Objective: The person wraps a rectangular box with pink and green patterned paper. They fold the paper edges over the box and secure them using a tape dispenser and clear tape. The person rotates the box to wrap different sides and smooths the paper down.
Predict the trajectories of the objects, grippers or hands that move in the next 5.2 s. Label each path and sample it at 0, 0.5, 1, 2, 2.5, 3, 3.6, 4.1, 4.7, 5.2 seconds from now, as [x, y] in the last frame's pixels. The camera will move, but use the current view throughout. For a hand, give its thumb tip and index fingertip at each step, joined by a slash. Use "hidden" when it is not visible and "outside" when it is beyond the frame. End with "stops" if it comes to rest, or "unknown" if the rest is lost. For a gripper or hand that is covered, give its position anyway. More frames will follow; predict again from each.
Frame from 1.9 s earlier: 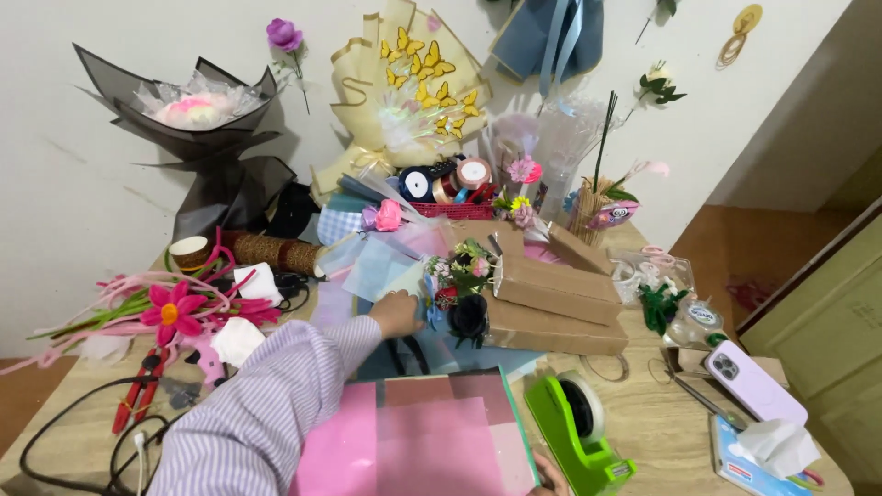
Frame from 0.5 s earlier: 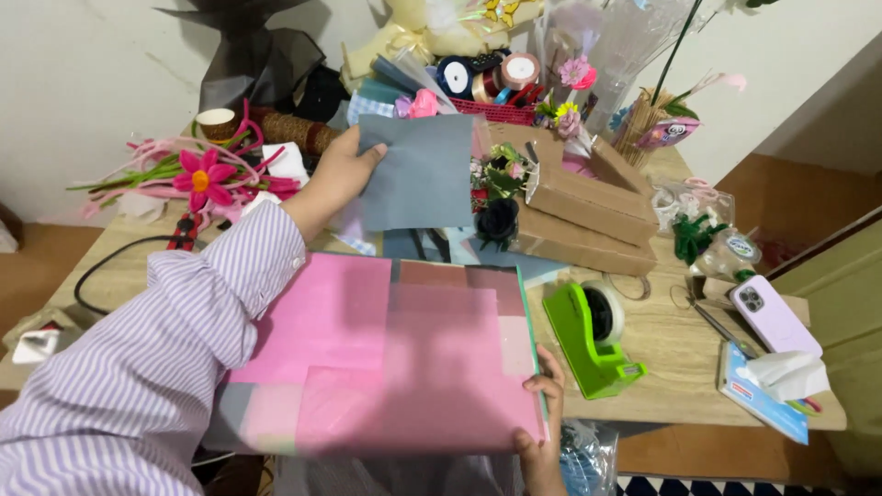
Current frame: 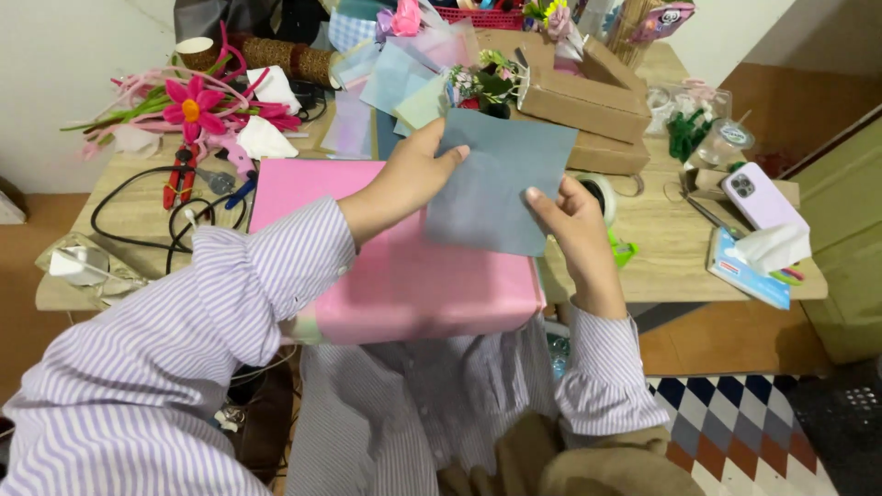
box covered in pink and green paper: [400, 255] [399, 254] [414, 249] [440, 228] [453, 224] [451, 247] [448, 237] [441, 241] [434, 232] [433, 236]
blue-grey paper sheet: [499, 182] [521, 174] [503, 195] [619, 211] [547, 161] [542, 228] [530, 217] [525, 220] [530, 217] [530, 213]
left hand: [463, 146]/[470, 133] [310, 225]/[285, 163] [274, 269]/[263, 224] [230, 270]/[220, 224] [448, 173]/[455, 142] [464, 263]/[468, 217] [454, 227]/[462, 197] [486, 262]/[500, 244] [486, 246]/[494, 235] [485, 247]/[496, 232]
right hand: [528, 194]/[528, 173] [536, 183]/[533, 181] [527, 206]/[533, 187] [657, 223]/[664, 191] [558, 152]/[571, 126] [575, 226]/[574, 206] [570, 222]/[589, 185] [546, 260]/[537, 239] [652, 215]/[649, 215] [622, 232]/[618, 245]

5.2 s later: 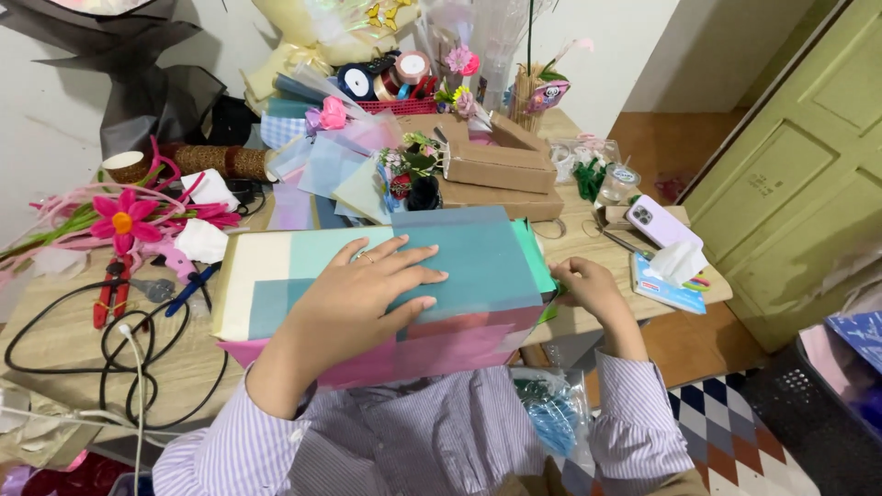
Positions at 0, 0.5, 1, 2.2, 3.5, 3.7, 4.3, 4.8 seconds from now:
strip of clear tape: hidden hidden hidden [552, 308] [438, 297] [434, 300] [435, 297] [438, 286]
left hand: [429, 302]/[438, 287] [428, 297]/[434, 284] [422, 299]/[439, 280] [426, 297]/[440, 279] [430, 314]/[434, 274] [425, 315]/[433, 255] [427, 314]/[430, 260] [427, 281]/[433, 276]
right hand: [551, 268]/[552, 280] [564, 286]/[559, 299] [564, 295]/[559, 305] [556, 304]/[555, 318] [450, 303]/[445, 300] [448, 308]/[439, 308] [448, 308]/[442, 298] [447, 300]/[440, 289]

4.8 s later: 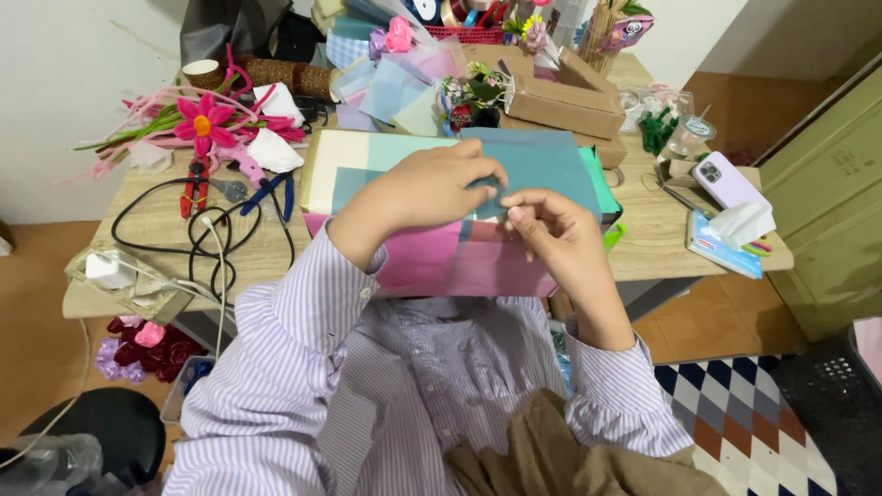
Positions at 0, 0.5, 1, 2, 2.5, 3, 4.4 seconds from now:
box covered in pink and green paper: [458, 214] [459, 217] [459, 213] [457, 210] [457, 208] [456, 207] [423, 183]
blue-grey paper sheet: [526, 174] [528, 175] [529, 173] [526, 172] [529, 171] [529, 169] [507, 143]
strip of clear tape: [503, 197] [516, 163] [504, 170] [508, 197] [502, 203] [507, 213] hidden
left hand: [493, 191]/[496, 191] [486, 198]/[496, 186] [497, 153]/[496, 168] [497, 179]/[488, 185] [493, 180]/[487, 180] [502, 205]/[488, 189] [517, 186]/[472, 151]
right hand: [511, 211]/[504, 200] [530, 187]/[521, 178] [513, 194]/[506, 188] [507, 224]/[525, 208] [502, 237]/[510, 217] [505, 233]/[519, 219] [605, 217]/[601, 224]

